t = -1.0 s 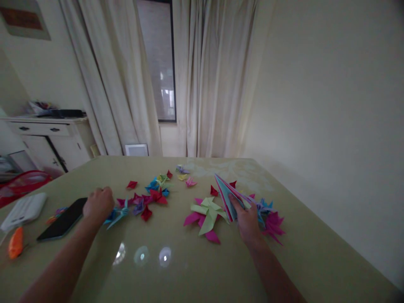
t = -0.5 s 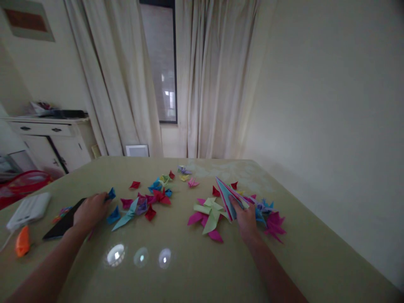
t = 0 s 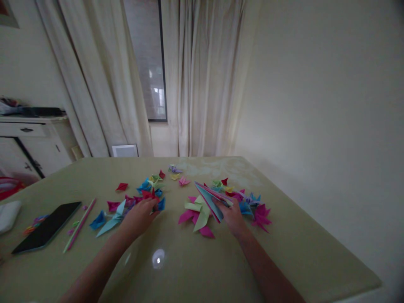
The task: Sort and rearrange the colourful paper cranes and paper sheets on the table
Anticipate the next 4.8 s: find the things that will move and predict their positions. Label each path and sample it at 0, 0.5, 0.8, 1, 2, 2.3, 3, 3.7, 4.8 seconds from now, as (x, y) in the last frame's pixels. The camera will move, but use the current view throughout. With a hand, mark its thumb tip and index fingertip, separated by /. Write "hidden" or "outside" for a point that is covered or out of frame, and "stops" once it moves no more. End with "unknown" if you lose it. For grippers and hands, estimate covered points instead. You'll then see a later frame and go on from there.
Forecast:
stack of folded paper planes: (213, 200) (190, 225) (190, 228) (191, 240) (193, 233) (191, 240) (191, 276) (187, 278) (187, 279)
blue paper boat: (160, 205) (157, 211) (157, 211) (157, 211) (157, 211) (157, 211) (157, 211) (157, 211) (185, 221)
left hand: (155, 211)/(156, 210) (180, 220)/(182, 216) (176, 223)/(179, 221) (179, 240)/(183, 243) (185, 236)/(189, 240) (180, 241)/(175, 256) (170, 270)/(176, 263) (155, 216)/(160, 206) (141, 215)/(145, 216)
right hand: (213, 198)/(214, 197) (192, 225)/(184, 217) (194, 224)/(185, 218) (191, 234)/(180, 232) (191, 229)/(196, 231) (194, 240)/(193, 233) (188, 273)/(182, 252) (187, 297)/(174, 251) (192, 219)/(191, 217)

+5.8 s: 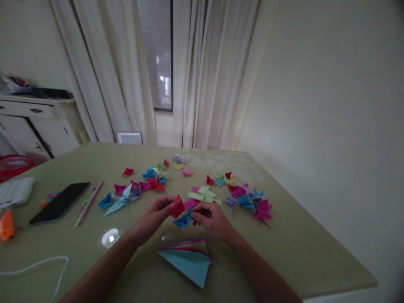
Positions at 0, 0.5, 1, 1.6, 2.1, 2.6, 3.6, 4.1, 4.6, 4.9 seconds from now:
blue paper boat: (183, 220) (187, 221) (188, 220) (188, 219) (189, 219) (190, 218) (188, 211) (188, 212) (193, 207) hidden
red paper boat: (177, 207) (183, 211) (184, 212) (186, 212) (185, 212) (184, 213) (181, 210) (181, 211) (185, 209) (187, 207)
left hand: (179, 204)/(179, 206) (183, 210)/(184, 212) (184, 212)/(186, 213) (183, 213)/(187, 212) (185, 215)/(187, 214) (186, 217)/(187, 215) (183, 212)/(184, 210) (185, 215)/(187, 212) (185, 214)/(191, 207) (188, 212)/(189, 205)
right hand: (190, 215)/(191, 216) (192, 213)/(193, 215) (193, 210)/(194, 213) (192, 210)/(193, 214) (192, 210)/(193, 213) (192, 210)/(193, 213) (189, 217)/(187, 208) (187, 217)/(184, 208) (188, 213)/(187, 203) (191, 211)/(188, 202)

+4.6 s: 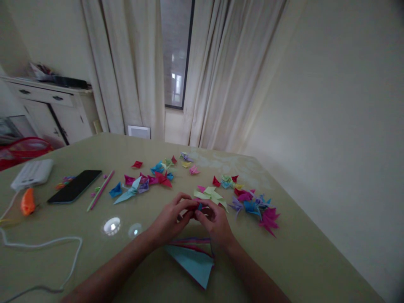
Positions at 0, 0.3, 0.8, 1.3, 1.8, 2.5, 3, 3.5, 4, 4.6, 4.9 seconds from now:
red paper boat: (194, 207) (197, 206) (193, 207) (192, 207) (190, 209) (191, 216) (194, 215) hidden hidden (195, 210) (195, 210)
lavender paper boat: (143, 185) (143, 185) (143, 185) (143, 185) (162, 183) (190, 209) (193, 208) (192, 209) (192, 207) stops
left hand: (192, 212)/(198, 206) (195, 211)/(196, 204) (192, 205)/(196, 201) (141, 189)/(142, 186) (157, 186)/(156, 186) (188, 209)/(187, 210) (190, 209)/(190, 210) (190, 211)/(187, 211) (187, 211)/(193, 208) (192, 209)/(193, 210) (191, 208)/(193, 210)
right hand: (195, 212)/(194, 202) (198, 210)/(196, 201) (199, 210)/(194, 205) (200, 210)/(196, 204) (199, 212)/(194, 206) (196, 216)/(192, 207) (196, 215)/(192, 206) (198, 214)/(193, 205) (201, 212)/(194, 206) (204, 208)/(200, 206) (204, 208)/(200, 206)

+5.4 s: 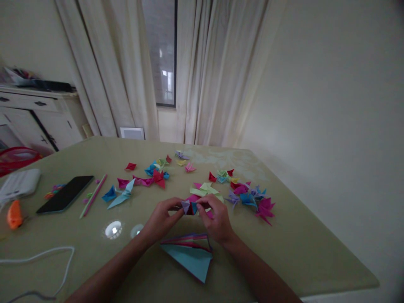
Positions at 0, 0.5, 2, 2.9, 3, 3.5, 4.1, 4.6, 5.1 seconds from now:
blue paper boat: (194, 208) (194, 209) (188, 201) (185, 202) (184, 202) (186, 209) (186, 217) stops
left hand: (185, 210)/(189, 209) (187, 213)/(190, 214) (190, 208)/(191, 211) (186, 202)/(186, 207) (186, 201)/(185, 207) (189, 205)/(188, 208) (185, 209)/(188, 199) (184, 220)/(185, 211) (184, 221)/(182, 216)
right hand: (199, 205)/(196, 205) (199, 205)/(195, 205) (194, 210)/(190, 199) (196, 211)/(187, 201) (196, 211)/(187, 201) (191, 214)/(190, 198) (189, 221)/(187, 202) (191, 221)/(192, 204) (191, 224)/(192, 207)

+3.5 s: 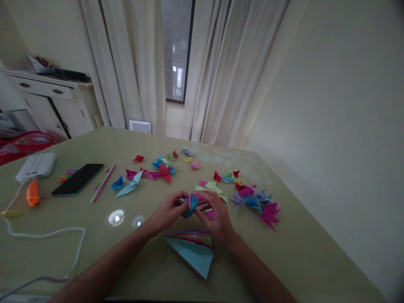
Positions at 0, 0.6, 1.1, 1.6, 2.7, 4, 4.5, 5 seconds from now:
blue paper boat: (191, 205) (191, 213) (193, 212) (193, 215) (195, 218) (200, 213) stops
lavender paper boat: (189, 202) (194, 204) (196, 203) (195, 205) (195, 211) hidden hidden hidden
left hand: (195, 201)/(193, 204) (191, 205)/(194, 196) (190, 216)/(191, 206) (190, 217)/(188, 211) (189, 220)/(189, 211) (197, 219)/(197, 217) (198, 221)/(193, 218) (197, 221)/(197, 214)
right hand: (196, 210)/(196, 194) (194, 217)/(193, 198) (196, 217)/(198, 200) (197, 220)/(198, 203) (196, 225)/(196, 206) (195, 224)/(200, 216) (198, 225)/(205, 217) (197, 228)/(202, 222)

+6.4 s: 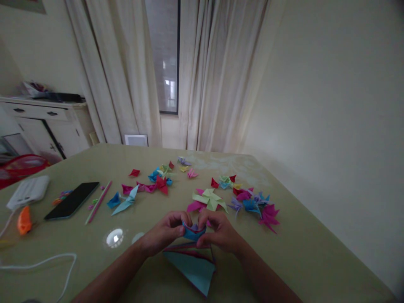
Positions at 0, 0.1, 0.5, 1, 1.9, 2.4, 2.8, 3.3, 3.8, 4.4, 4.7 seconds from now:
blue paper boat: (194, 235) (193, 236) (188, 214) (188, 230) (186, 225) (186, 222) (197, 193) (207, 166) (213, 175) stops
lavender paper boat: (195, 227) (194, 228) (192, 212) (190, 227) (189, 222) (188, 219) (183, 223) (209, 163) (213, 171) stops
magenta paper boat: (148, 188) (148, 188) (148, 188) (148, 189) (154, 192) (165, 199) (165, 198) (168, 195) (189, 182) (218, 168) (217, 170)
left hand: (184, 232)/(184, 230) (185, 232)/(185, 232) (159, 193)/(163, 187) (149, 196)/(151, 193) (146, 199)/(155, 194) (158, 207)/(167, 201) (164, 208)/(169, 205) (167, 202)/(166, 196) (186, 186)/(187, 185) (166, 177)/(164, 177) (161, 182)/(162, 184)
right hand: (194, 249)/(201, 233) (194, 250)/(201, 234) (197, 220)/(192, 218) (195, 224)/(194, 222) (191, 241)/(191, 229) (186, 236)/(186, 229) (188, 230)/(187, 228) (214, 167)/(213, 168) (210, 160)/(209, 160) (219, 165)/(217, 168) (215, 161)/(215, 158)

